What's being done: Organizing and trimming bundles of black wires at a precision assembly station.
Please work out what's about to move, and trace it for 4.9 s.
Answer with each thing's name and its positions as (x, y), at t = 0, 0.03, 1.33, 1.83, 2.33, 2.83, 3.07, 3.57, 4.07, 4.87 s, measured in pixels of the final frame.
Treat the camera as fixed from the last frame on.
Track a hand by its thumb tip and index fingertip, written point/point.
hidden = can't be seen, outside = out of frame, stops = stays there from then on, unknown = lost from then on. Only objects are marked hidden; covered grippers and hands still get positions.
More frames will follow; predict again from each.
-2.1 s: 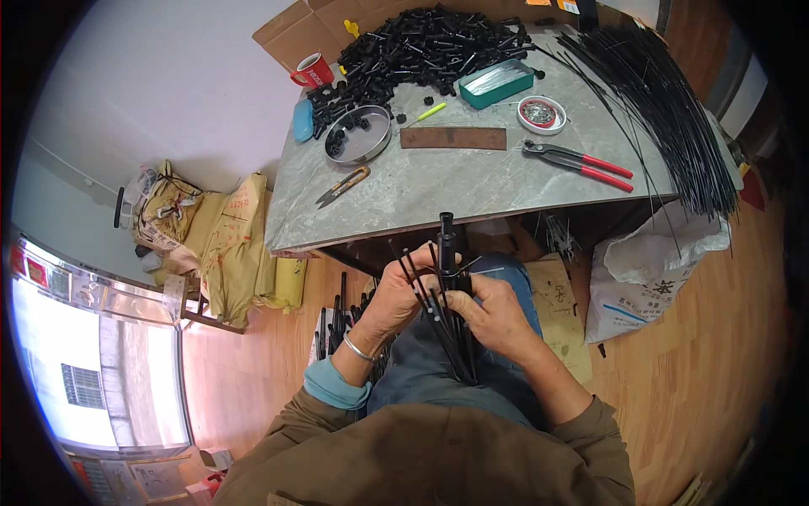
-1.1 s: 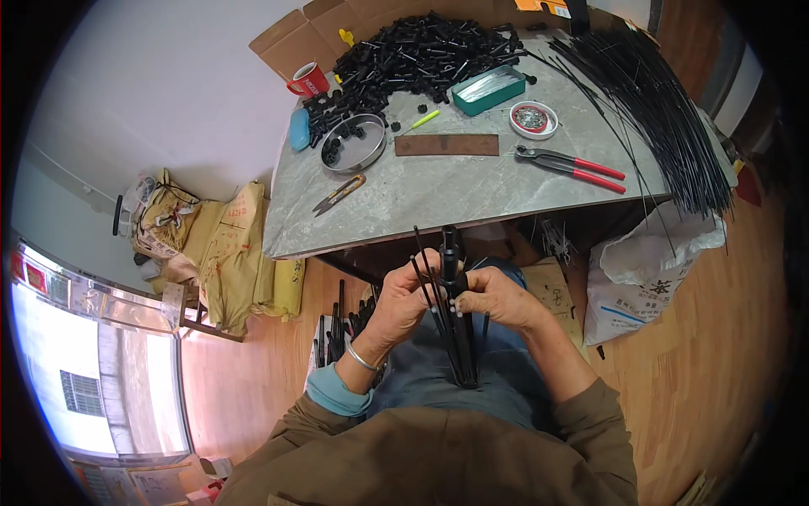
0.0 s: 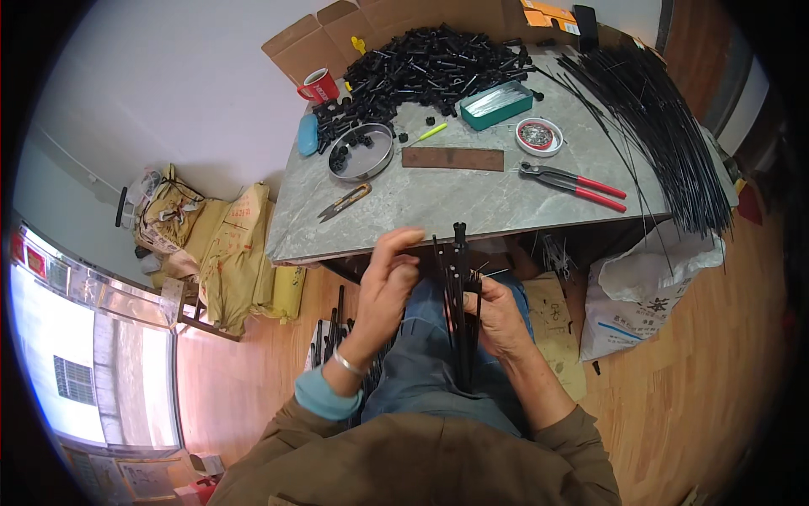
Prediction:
left hand: (436, 289)/(436, 247) (431, 294)/(426, 245) (466, 269)/(465, 256) (463, 277)/(457, 262) (454, 271)/(450, 256) (451, 280)/(468, 260) (451, 284)/(466, 260) (461, 281)/(462, 267) (456, 286)/(454, 274) (453, 282)/(444, 270)
right hand: (458, 295)/(451, 288) (458, 293)/(451, 288) (463, 286)/(474, 283) (462, 288)/(464, 292) (454, 285)/(460, 292) (466, 286)/(467, 290) (467, 287)/(469, 292) (465, 300)/(467, 295) (463, 304)/(466, 301) (462, 297)/(455, 298)

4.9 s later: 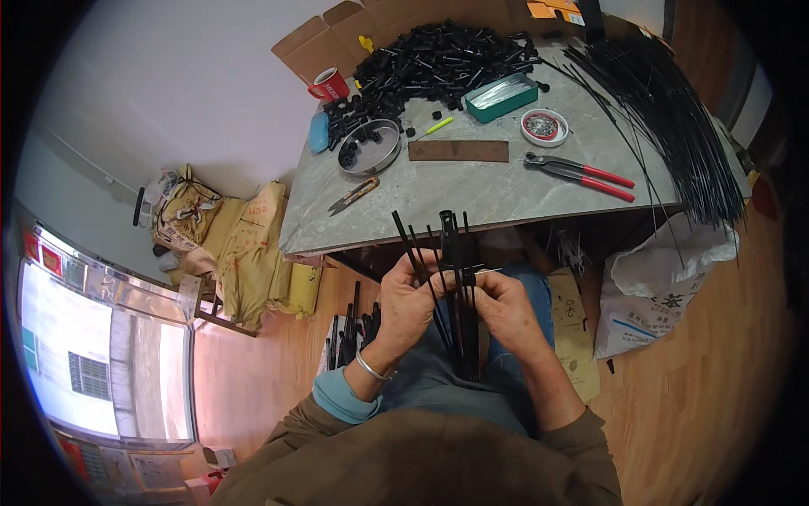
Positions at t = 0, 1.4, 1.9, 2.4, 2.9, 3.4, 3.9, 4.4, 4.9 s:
black umbrella rib bundle with central shaft: (458, 299) (472, 298) (475, 300) (472, 300) (468, 301) (473, 303) (479, 306) (479, 308) (475, 302)
left hand: (453, 272)/(444, 260) (466, 265)/(469, 255) (468, 269)/(469, 260) (459, 263)/(464, 255) (462, 267)/(465, 257) (465, 267)/(468, 258) stops
right hand: (464, 287)/(458, 289) (481, 274)/(475, 277) (483, 278)/(477, 282) (480, 278)/(475, 280) (473, 279)/(467, 282) (480, 281)/(477, 286) (487, 286)/(485, 287) (485, 287)/(488, 289) (483, 279)/(481, 285)

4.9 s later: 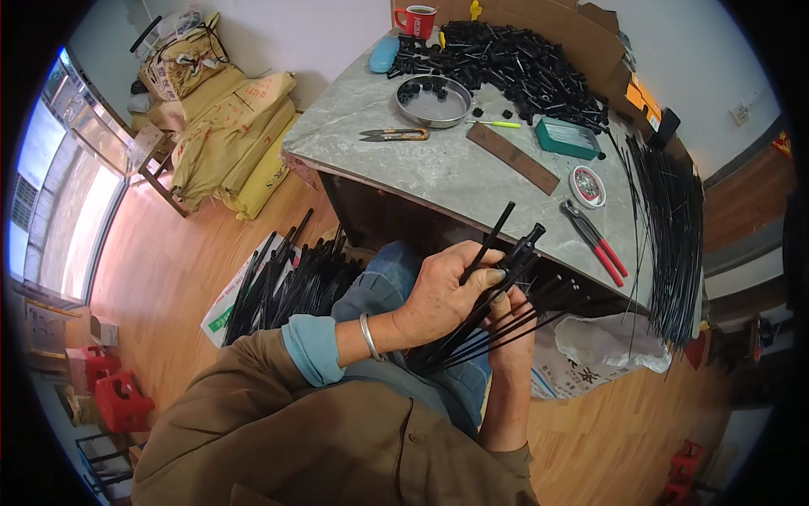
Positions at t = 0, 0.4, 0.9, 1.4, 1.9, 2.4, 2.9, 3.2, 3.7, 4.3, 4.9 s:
black umbrella rib bundle with central shaft: (480, 304) (477, 299) (468, 295) (460, 291) (459, 290) (456, 288) (461, 291) (465, 290) (465, 292) (467, 296) (472, 295)
left hand: (494, 275)/(496, 267) (488, 275)/(489, 261) (480, 275)/(482, 256) (472, 266)/(476, 252) (479, 262)/(482, 251) (470, 263)/(470, 247) (468, 258)/(470, 243) (475, 260)/(476, 246) (478, 259)/(479, 252) (477, 262)/(482, 253) (482, 256)/(484, 252)
right hand: (498, 287)/(487, 290) (487, 288)/(477, 287) (476, 284)/(463, 288) (461, 281)/(460, 297) (464, 277)/(456, 285) (462, 282)/(460, 292) (467, 279)/(463, 288) (474, 284)/(467, 287) (480, 280)/(474, 290) (479, 284)/(474, 294) (483, 282)/(474, 280)

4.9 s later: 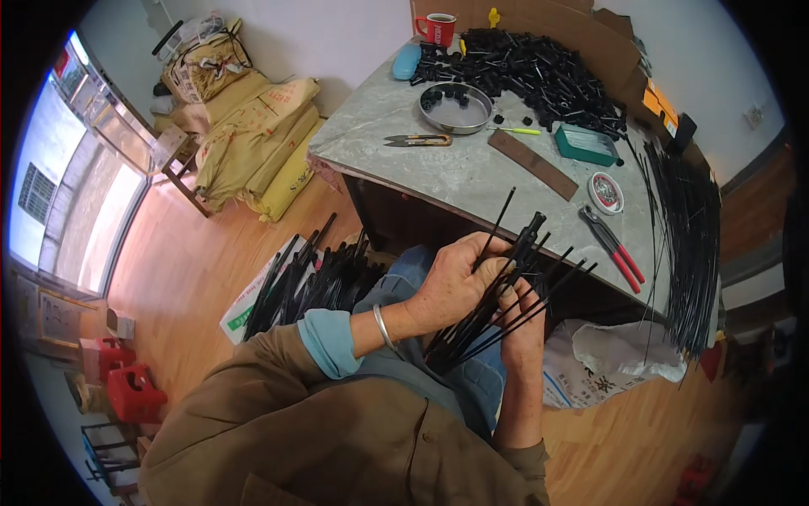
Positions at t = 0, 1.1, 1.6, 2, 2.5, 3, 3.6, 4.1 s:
right hand: (503, 284)/(494, 283) (499, 282)/(492, 287) (482, 282)/(475, 285) (490, 279)/(486, 286) (497, 280)/(487, 283) (506, 272)/(497, 275) (506, 273)/(496, 284) (499, 271)/(491, 285)

